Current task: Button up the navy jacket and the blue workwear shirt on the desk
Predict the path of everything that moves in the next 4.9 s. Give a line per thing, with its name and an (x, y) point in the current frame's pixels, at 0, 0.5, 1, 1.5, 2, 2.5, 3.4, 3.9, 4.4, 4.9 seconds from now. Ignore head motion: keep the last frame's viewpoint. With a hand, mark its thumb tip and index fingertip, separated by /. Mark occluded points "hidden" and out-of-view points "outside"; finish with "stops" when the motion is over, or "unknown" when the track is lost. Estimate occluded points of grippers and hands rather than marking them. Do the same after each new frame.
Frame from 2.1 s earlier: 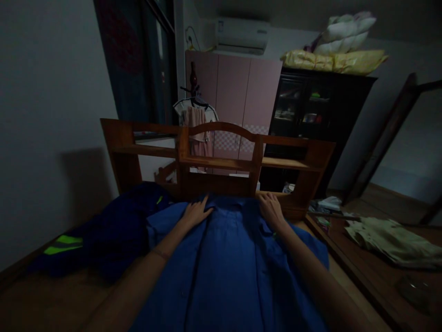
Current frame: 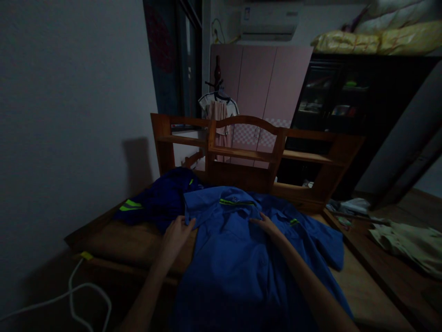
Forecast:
blue workwear shirt: (252, 258) (254, 255) (252, 250) (249, 248) (246, 236) (242, 237) (242, 241) (242, 240) (242, 239) (239, 245)
left hand: (195, 220)/(189, 220) (187, 183)/(185, 181) (178, 183)/(174, 180) (215, 202)/(218, 192) (212, 166)/(209, 165) (213, 178)/(217, 170) (235, 187)/(235, 185) (228, 182)/(224, 178) (236, 202)/(236, 188) (233, 206)/(230, 201)
right hand: (251, 219)/(253, 214) (247, 220)/(251, 204) (244, 227)/(239, 222) (278, 210)/(278, 197) (299, 184)/(297, 182) (271, 208)/(272, 200) (271, 207)/(274, 199) (271, 207)/(274, 200) stops

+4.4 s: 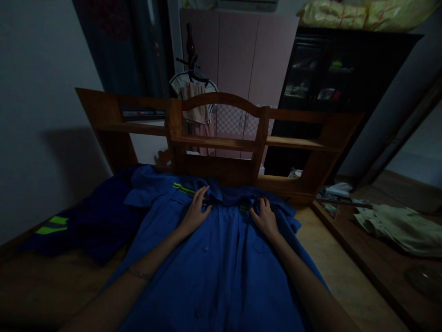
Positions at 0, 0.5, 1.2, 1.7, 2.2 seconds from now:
blue workwear shirt: (218, 254) (216, 261) stops
left hand: (210, 206)/(209, 188) (209, 209)/(205, 204) (203, 207)/(203, 204) (212, 211)/(204, 207) (209, 214)/(203, 216)

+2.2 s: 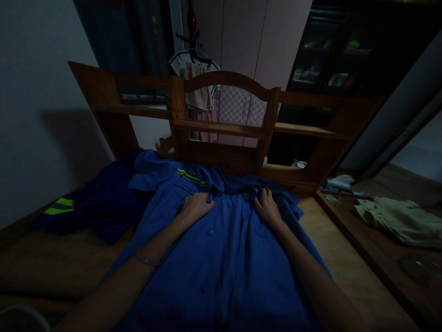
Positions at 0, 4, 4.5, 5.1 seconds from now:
blue workwear shirt: (220, 244) (219, 256) (224, 247) (218, 257)
left hand: (213, 200)/(207, 202) outside unknown
right hand: (256, 197)/(260, 189) (216, 189)/(218, 190) (235, 178)/(237, 174) (221, 193)/(220, 175)

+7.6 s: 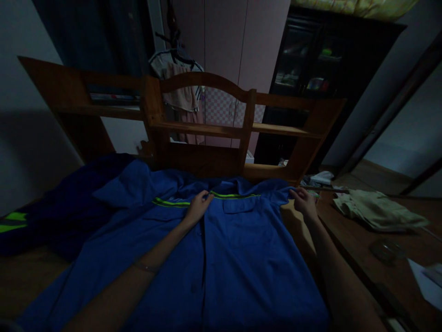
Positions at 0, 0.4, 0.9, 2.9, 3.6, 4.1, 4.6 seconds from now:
blue workwear shirt: (197, 251) (198, 254) (197, 254) (199, 255) (200, 246) (201, 246) (204, 242)
left hand: (214, 197)/(213, 199) (213, 197)/(212, 199) (214, 201)/(212, 198) (202, 195)/(206, 191) (206, 205)/(209, 201) (203, 195)/(204, 194) (207, 195)/(208, 192)
right hand: (290, 192)/(291, 194) (287, 192)/(288, 191) (274, 209)/(283, 213) unknown

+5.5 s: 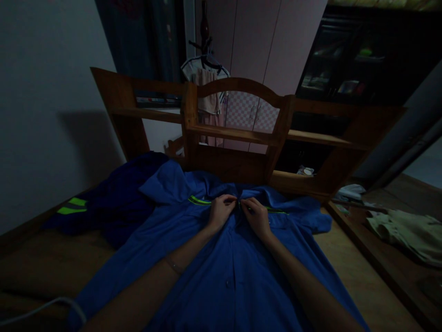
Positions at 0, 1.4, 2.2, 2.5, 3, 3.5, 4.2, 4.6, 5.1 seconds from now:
left hand: (237, 202)/(238, 199) (240, 207)/(237, 204) (243, 210)/(242, 204) (241, 211)/(241, 209) (238, 212)/(240, 209) stops
right hand: (244, 205)/(238, 202) (245, 208)/(244, 207) stops

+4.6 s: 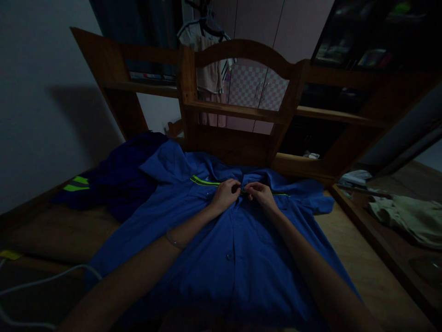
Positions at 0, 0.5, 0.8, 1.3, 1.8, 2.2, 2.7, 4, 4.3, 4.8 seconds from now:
left hand: (239, 189)/(243, 186) (237, 190)/(242, 187) (237, 190)/(242, 187) (237, 190)/(242, 187) (238, 190)/(241, 187) (239, 190)/(241, 187) (239, 190)/(240, 189) (239, 184)/(239, 184) (241, 208)/(239, 207) (248, 188)/(244, 189)
right hand: (247, 188)/(246, 188) (245, 188)/(246, 189) (244, 189)/(246, 189) (243, 189)/(245, 189) (243, 189)/(245, 189) (243, 188)/(244, 191) (243, 188)/(244, 191) (247, 193)/(246, 194) (244, 210)/(243, 212) (261, 196)/(256, 200)

